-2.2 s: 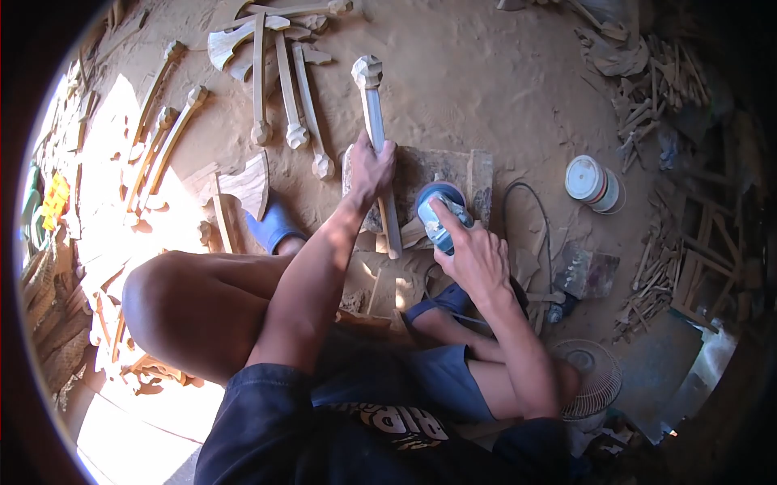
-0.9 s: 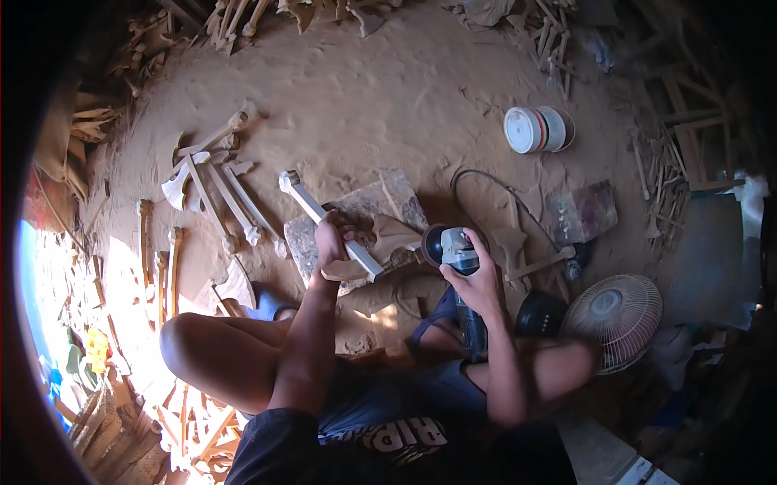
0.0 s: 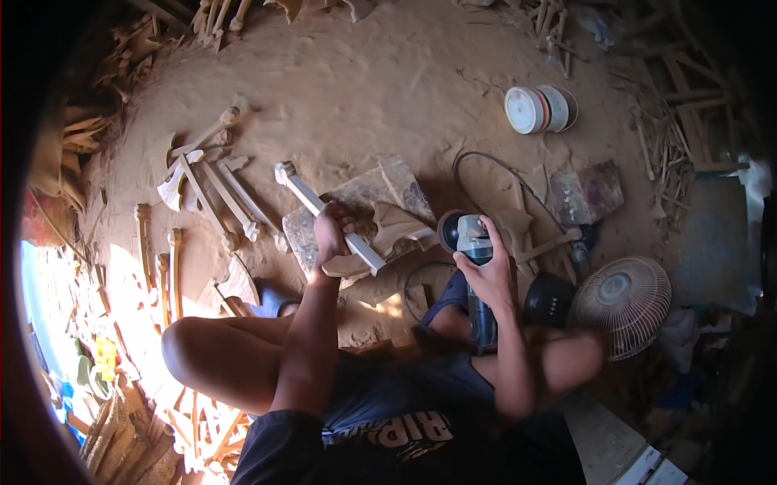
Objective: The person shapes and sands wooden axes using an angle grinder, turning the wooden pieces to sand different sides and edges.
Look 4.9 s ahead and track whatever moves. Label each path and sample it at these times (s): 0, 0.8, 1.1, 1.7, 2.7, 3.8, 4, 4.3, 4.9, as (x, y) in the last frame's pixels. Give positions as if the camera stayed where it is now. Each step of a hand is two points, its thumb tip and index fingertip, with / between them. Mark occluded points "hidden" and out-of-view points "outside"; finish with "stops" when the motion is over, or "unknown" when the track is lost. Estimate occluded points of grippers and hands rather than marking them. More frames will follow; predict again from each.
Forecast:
carved wooden axe: (351, 239) (351, 238) (351, 240) (352, 240) (352, 241) (352, 251) (346, 234) (365, 221) (391, 226)
blue angle grinder: (477, 263) (437, 270) (436, 270) (440, 263) (436, 261) (553, 251) (555, 253) (551, 251) (450, 217)
left hand: (333, 200)/(332, 210) (332, 200)/(332, 209) (332, 202)/(333, 209) (333, 201)/(332, 211) (332, 202)/(333, 211) (390, 250)/(380, 238) (340, 255)/(334, 231) (384, 233)/(361, 232) (352, 217)/(347, 193)
right hand: (460, 255)/(484, 218) (413, 279)/(425, 228) (414, 275)/(427, 226) (415, 262)/(428, 217) (410, 257)/(425, 212) (539, 238)/(577, 202) (541, 241)/(581, 203) (536, 240)/(577, 201) (431, 220)/(456, 174)

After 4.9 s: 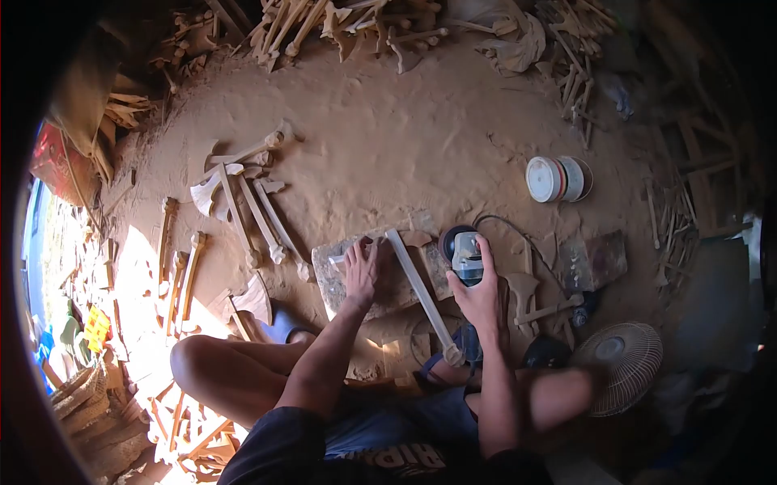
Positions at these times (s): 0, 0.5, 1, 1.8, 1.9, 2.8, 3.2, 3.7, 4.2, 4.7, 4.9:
blue angle grinder: (469, 273) (427, 245) (425, 250) (439, 248) (437, 243) (427, 230) (445, 234) (496, 255) (466, 274) (464, 276) (473, 278)
left hand: (377, 261)/(376, 238) (384, 269)/(382, 237) (385, 258)/(381, 236) (386, 259)/(381, 235) (387, 261)/(380, 236) (384, 262)/(375, 237) (386, 265)/(374, 236) (386, 253)/(379, 245) (410, 259)/(406, 257) stops
right hand: (452, 273)/(479, 236) (413, 249)/(428, 210) (411, 252)/(426, 213) (423, 246)/(442, 211) (422, 242)/(437, 206) (407, 226)/(406, 191) (425, 228)/(431, 194) (477, 248)/(502, 208) (450, 273)/(468, 230) (448, 271)/(467, 230) (457, 272)/(477, 237)

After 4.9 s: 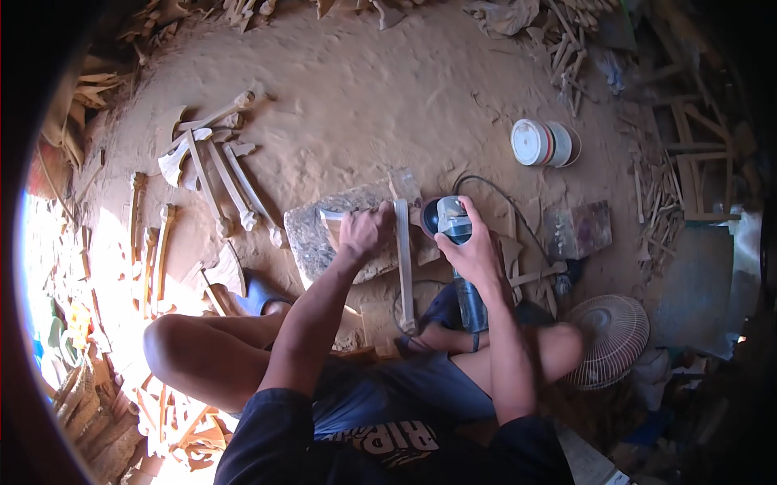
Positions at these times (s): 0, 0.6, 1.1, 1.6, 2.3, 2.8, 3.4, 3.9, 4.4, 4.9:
carved wooden axe: (404, 245) (398, 238) (396, 236) (395, 236) (395, 237) (397, 236) (397, 236) (398, 236) (398, 228) (410, 151)
blue angle grinder: (458, 242) (461, 236) (421, 228) (416, 229) (430, 232) (436, 232) (459, 233) (462, 242) (519, 233) (555, 240)
low wooden stool: (358, 230) (358, 230) (358, 230) (358, 230) (358, 230) (358, 230) (358, 230) (358, 230) (363, 235) (371, 194)
left hand: (389, 224)/(382, 214) (375, 211)/(368, 205) (371, 214)/(367, 203) (371, 212)/(366, 207) (372, 212)/(368, 207) (373, 213)/(369, 204) (372, 213)/(370, 206) (373, 215)/(371, 206) (379, 201)/(371, 193) (377, 142)/(347, 126)
right hand: (441, 237)/(462, 198) (448, 235)/(471, 193) (412, 240)/(420, 198) (408, 243)/(413, 202) (420, 249)/(431, 209) (426, 245)/(439, 206) (444, 227)/(467, 194) (445, 225)/(460, 198) (506, 214)/(535, 183) (549, 219)/(577, 192)

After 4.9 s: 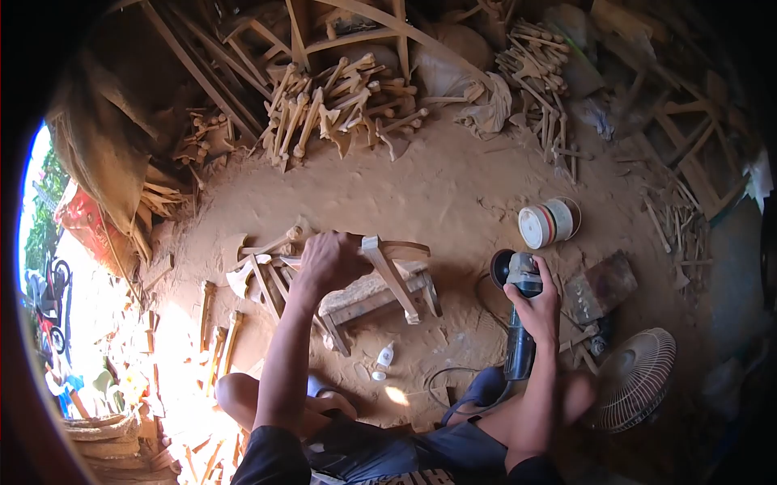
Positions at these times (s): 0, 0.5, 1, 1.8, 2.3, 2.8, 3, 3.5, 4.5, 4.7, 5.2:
carved wooden axe: (384, 264) (369, 295) (379, 263) (461, 352) (461, 352) (461, 352) (461, 352) (461, 352) (452, 340) (418, 293) (353, 287)
blue angle grinder: (522, 301) (527, 302) (534, 302) (566, 304) (555, 302) (551, 303) (552, 301) (554, 302) (571, 306) (574, 298) (533, 298)
low wooden stool: (375, 295) (350, 258) (340, 255) (350, 248) (351, 248) (387, 281) (386, 278) (374, 286) (365, 289) stops
left hand: (371, 262)/(353, 255) (360, 299)/(351, 290) (379, 290)/(375, 267) (329, 271)/(317, 264) (323, 276)/(326, 274) (345, 283)/(327, 266) (359, 289)/(354, 273) (347, 329)/(352, 315) (412, 369)/(421, 354) (390, 337)/(393, 318) (354, 325)/(357, 309)
right hand: (510, 286)/(534, 257) (516, 283)/(541, 254) (526, 281)/(552, 255) (568, 279)/(594, 262) (549, 276)/(575, 256) (545, 279)/(572, 259) (545, 280)/(573, 258) (549, 279)/(575, 259) (575, 275)/(600, 258) (573, 271)/(599, 252) (523, 285)/(555, 255)

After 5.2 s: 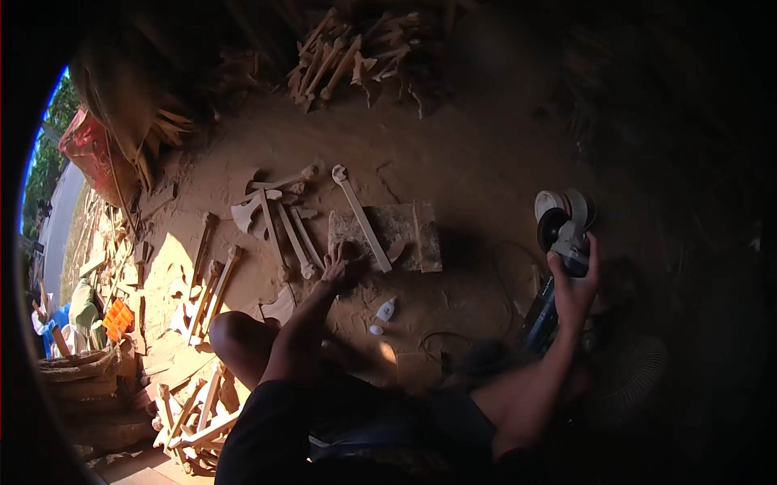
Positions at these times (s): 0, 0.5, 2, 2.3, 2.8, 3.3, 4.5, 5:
carved wooden axe: (368, 233) (394, 236) (394, 236) (394, 235) (394, 235) (395, 234) (408, 217) (409, 218)
blue angle grinder: (560, 269) (450, 272) (431, 276) (428, 272) (444, 267) (451, 269) (435, 275) (431, 262)
left hand: (362, 273)/(366, 257) (383, 272)/(389, 258) (384, 271)/(385, 261) (384, 271)/(385, 260) (384, 270)/(385, 260) (387, 270)/(387, 261) (367, 245)/(364, 228) (370, 243)/(368, 228)
right hand: (554, 254)/(585, 233) (435, 277)/(452, 241) (418, 280)/(434, 247) (416, 278)/(430, 245) (431, 267)/(450, 238) (437, 267)/(457, 239) (417, 269)/(433, 240) (420, 268)/(429, 233)

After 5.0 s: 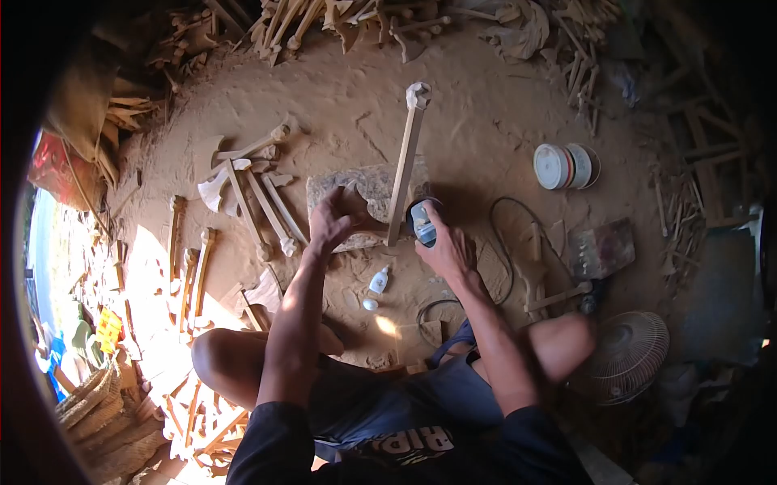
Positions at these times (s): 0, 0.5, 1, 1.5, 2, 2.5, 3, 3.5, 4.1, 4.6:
carved wooden axe: (402, 184) (402, 182) (396, 184) (385, 195) (385, 205) (385, 208) (384, 207) (384, 207) (386, 207) (373, 185)
blue angle grinder: (431, 238) (448, 244) (460, 243) (462, 235) (426, 266) (419, 268) (421, 267) (445, 244) (456, 267) (557, 264)
left hand: (357, 215)/(352, 198) (360, 218)/(349, 191) (356, 215)/(349, 200) (370, 238)/(378, 223) (366, 251)/(368, 248) (367, 253)/(369, 249) (367, 252)/(370, 248) (366, 254)/(368, 249) (367, 253)/(369, 249) (363, 239)/(362, 203)
right hand: (419, 246)/(427, 203) (430, 232)/(448, 203) (442, 232)/(465, 198) (443, 235)/(468, 195) (420, 283)/(424, 242) (414, 284)/(416, 243) (415, 284)/(420, 243) (434, 256)/(448, 216) (437, 251)/(446, 228) (552, 249)/(582, 210)

